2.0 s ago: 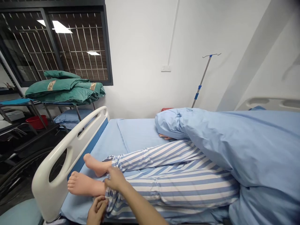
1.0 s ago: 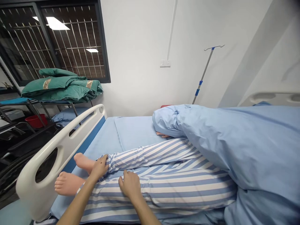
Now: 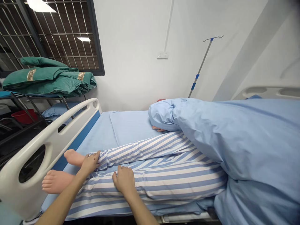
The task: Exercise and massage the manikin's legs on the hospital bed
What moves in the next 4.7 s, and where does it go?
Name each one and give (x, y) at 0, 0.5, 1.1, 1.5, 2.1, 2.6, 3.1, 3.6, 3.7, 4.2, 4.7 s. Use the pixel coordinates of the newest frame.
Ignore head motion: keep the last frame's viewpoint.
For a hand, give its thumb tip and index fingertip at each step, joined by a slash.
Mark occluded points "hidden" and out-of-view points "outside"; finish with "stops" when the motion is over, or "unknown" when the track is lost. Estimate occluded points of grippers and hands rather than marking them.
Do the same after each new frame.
left hand: (98, 162)/(101, 152) (88, 163)/(96, 155) (105, 147)/(103, 152) (103, 151)/(102, 152) (102, 152)/(103, 151) (95, 142)/(99, 143) (103, 144)/(105, 148) (101, 144)/(104, 148) (102, 144)/(105, 148) (106, 142)/(107, 146) (108, 143)/(110, 147)
right hand: (116, 172)/(119, 172) (116, 172)/(118, 171) (117, 172)/(118, 171) (117, 172)/(118, 171) (100, 146)/(101, 151) (103, 143)/(105, 148) (103, 142)/(104, 148) (104, 142)/(104, 149) (105, 142)/(104, 148) (107, 139)/(108, 145) (111, 139)/(110, 145)

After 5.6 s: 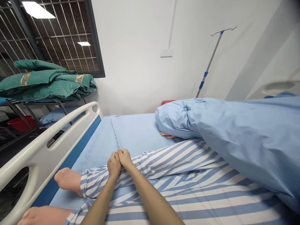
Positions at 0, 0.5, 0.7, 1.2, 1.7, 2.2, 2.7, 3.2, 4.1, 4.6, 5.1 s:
left hand: (116, 154)/(119, 158) (119, 154)/(121, 159) (121, 152)/(123, 157) (125, 152)/(127, 159) unknown
right hand: (119, 150)/(118, 157) (122, 151)/(122, 159) (124, 149)/(124, 157) (128, 146)/(129, 154) (125, 147)/(127, 154) (132, 147)/(133, 155) (137, 144)/(137, 151) (136, 145)/(136, 149) (150, 140)/(150, 146) (151, 142)/(149, 147) (156, 139)/(157, 146)

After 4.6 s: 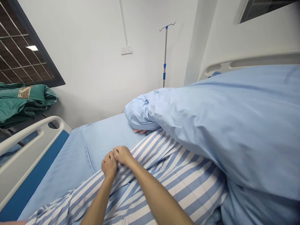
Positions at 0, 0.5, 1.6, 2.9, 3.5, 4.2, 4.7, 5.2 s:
left hand: (112, 152)/(115, 157) (113, 142)/(114, 149) (121, 148)/(123, 154) (130, 139)/(134, 144) (133, 131)/(135, 135) (138, 134)/(140, 140) (140, 126)/(144, 129) (144, 130)/(147, 133)
right hand: (114, 147)/(114, 153) (119, 142)/(121, 150) (126, 139)/(128, 147) (132, 133)/(133, 140) (137, 130)/(137, 137) (143, 126)/(141, 130) (147, 124)/(144, 130) (144, 124)/(143, 129)

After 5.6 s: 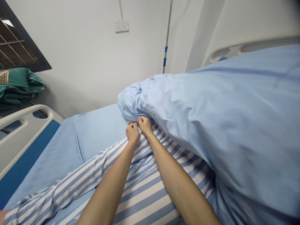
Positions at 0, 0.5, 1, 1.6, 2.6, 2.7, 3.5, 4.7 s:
left hand: (134, 124)/(138, 128) (50, 163)/(46, 175) (42, 184)/(47, 189) (35, 195)/(42, 193) (39, 182)/(45, 186) (40, 182)/(46, 185) (52, 179)/(55, 184) (59, 171)/(67, 173)
right hand: (139, 117)/(138, 123) (138, 118)/(138, 125) (135, 122)/(137, 127) (11, 190)/(17, 199) (38, 177)/(37, 187) (37, 177)/(37, 188) (48, 171)/(51, 181) (52, 161)/(59, 169)

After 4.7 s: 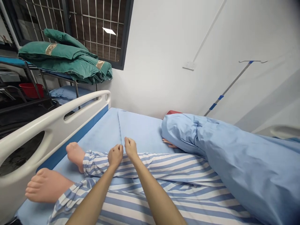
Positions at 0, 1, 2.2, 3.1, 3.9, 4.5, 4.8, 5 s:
left hand: (120, 146)/(121, 151) (129, 142)/(130, 147) (132, 145)/(132, 151) (137, 144)/(137, 150) (139, 145)/(139, 151) (146, 146)/(147, 151) stops
right hand: (127, 137)/(127, 145) (133, 140)/(131, 147) (137, 143)/(137, 150) (142, 142)/(141, 148) (144, 142)/(143, 150) (151, 141)/(150, 147) (150, 140)/(150, 146) (150, 138)/(151, 145)

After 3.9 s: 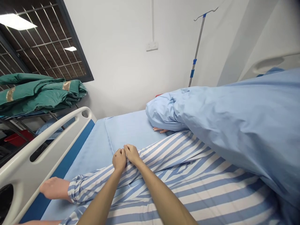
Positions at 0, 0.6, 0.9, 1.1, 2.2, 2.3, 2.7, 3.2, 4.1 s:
left hand: (122, 149)/(125, 155) (128, 148)/(132, 152) (129, 147)/(131, 150) (129, 147)/(132, 151) (139, 145)/(140, 147) unknown
right hand: (125, 145)/(126, 152) (131, 140)/(132, 147) (130, 140)/(132, 146) (127, 138)/(131, 145) (139, 137)/(141, 144) (139, 137)/(140, 144) (141, 135)/(142, 141) (144, 136)/(146, 143) (153, 130)/(155, 137)

